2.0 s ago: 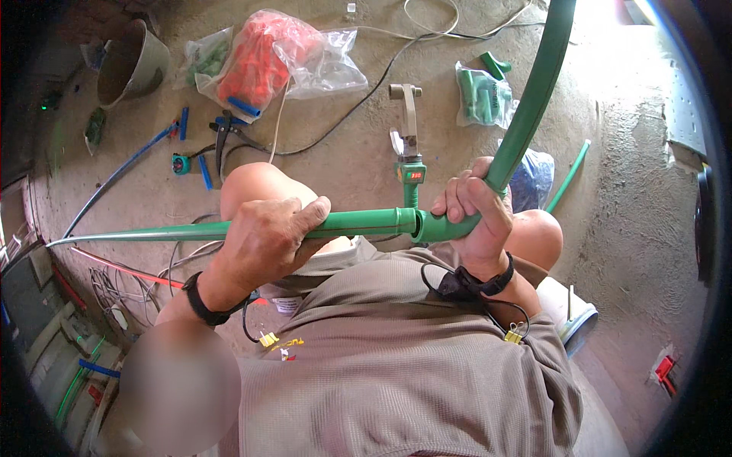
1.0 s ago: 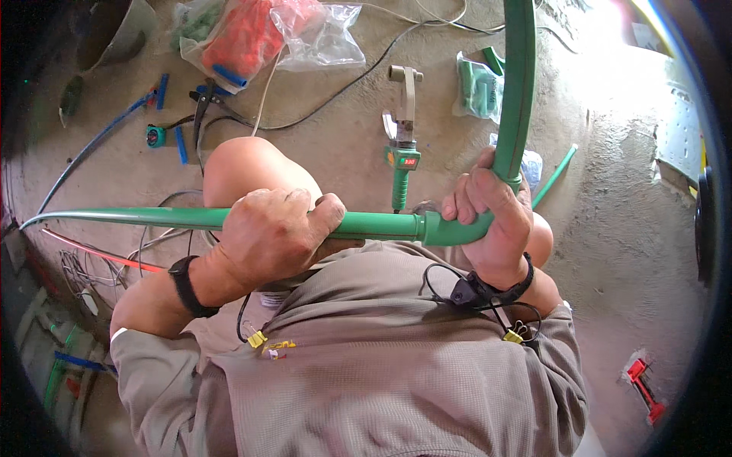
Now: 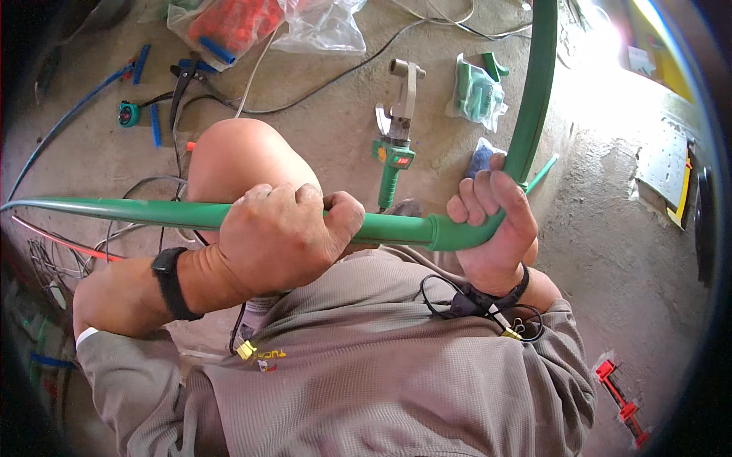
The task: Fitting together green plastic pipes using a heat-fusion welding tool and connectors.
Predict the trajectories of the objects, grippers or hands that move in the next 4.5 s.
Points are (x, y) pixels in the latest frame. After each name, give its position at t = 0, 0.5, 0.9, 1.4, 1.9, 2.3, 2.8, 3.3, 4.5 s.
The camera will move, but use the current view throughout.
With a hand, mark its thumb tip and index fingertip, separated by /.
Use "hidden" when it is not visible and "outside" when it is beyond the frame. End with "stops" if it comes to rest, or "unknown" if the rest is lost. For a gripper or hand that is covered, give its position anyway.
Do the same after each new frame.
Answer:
long straight green pipe: (217, 216) (218, 218) (214, 215) (290, 200) (287, 203) (286, 199) (284, 197) (289, 191) (278, 207)
green pipe with elbow connector: (535, 101) (550, 105) (602, 111) (583, 366) (558, 359) (559, 358) (563, 354) (635, 280) (545, 128)
left hand: (350, 234)/(323, 208) (345, 234)/(321, 212) (357, 234)/(339, 200) (302, 221)/(270, 198) (293, 223)/(261, 209) (303, 216)/(268, 197) (299, 214)/(264, 195) (318, 223)/(281, 194) (297, 231)/(251, 206)
right hand: (502, 175)/(491, 153) (506, 188)/(497, 162) (531, 199)/(521, 168) (556, 294)/(569, 226) (582, 209)/(532, 189) (525, 206)/(493, 210) (518, 201)/(491, 205) (609, 207)/(551, 160) (528, 176)/(526, 182)

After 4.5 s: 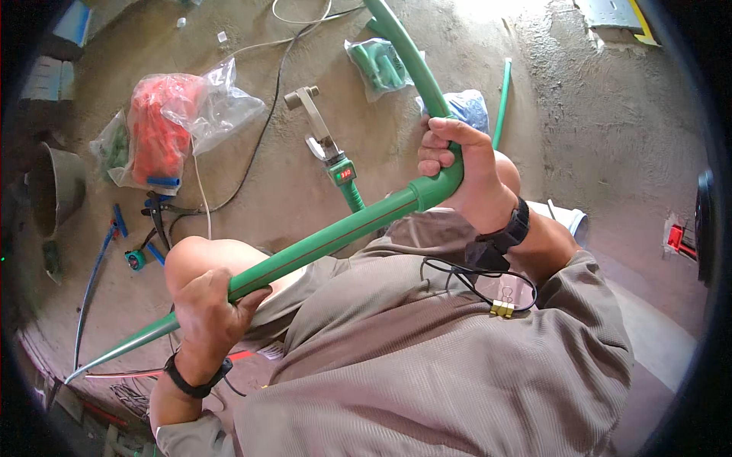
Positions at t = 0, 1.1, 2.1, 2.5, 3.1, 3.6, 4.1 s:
long straight green pipe: (246, 282) (251, 290) (261, 282) (217, 300) (206, 242) (194, 208) (201, 177)
green pipe with elbow connector: (416, 63) (474, 59) (633, 188) (562, 13) outside outside outside
left hand: (269, 292)/(228, 292) (274, 300)/(229, 295) (267, 285)/(239, 283) (280, 281)/(250, 280) (171, 296)/(150, 294) (116, 328)/(111, 338) (123, 309)/(119, 323)
right hand: (433, 122)/(437, 127) (463, 130)/(446, 124) (480, 162)/(484, 161) (455, 143)/(457, 133) (507, 53)/(500, 59) (517, 46)/(514, 47) (531, 16)/(526, 16)

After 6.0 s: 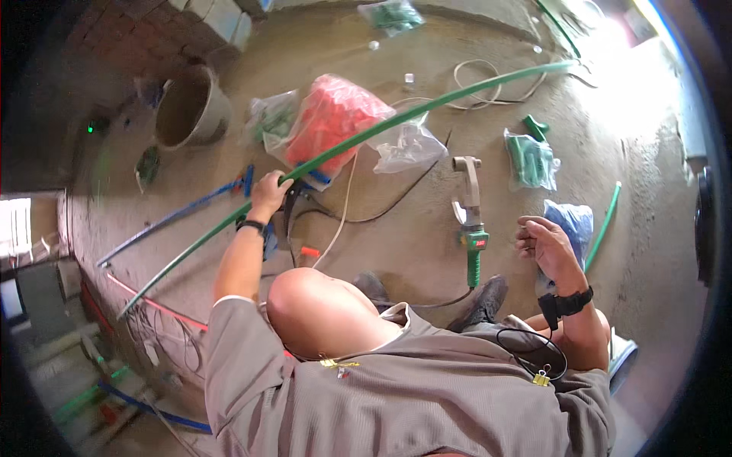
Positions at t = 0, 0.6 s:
long straight green pipe: (309, 166) (290, 176)
green pipe with elbow connector: (558, 25) (520, 6)
left hand: (287, 180)/(280, 178) (288, 269)/(281, 265)
right hand: (532, 221)/(521, 221) (544, 197)/(533, 196)

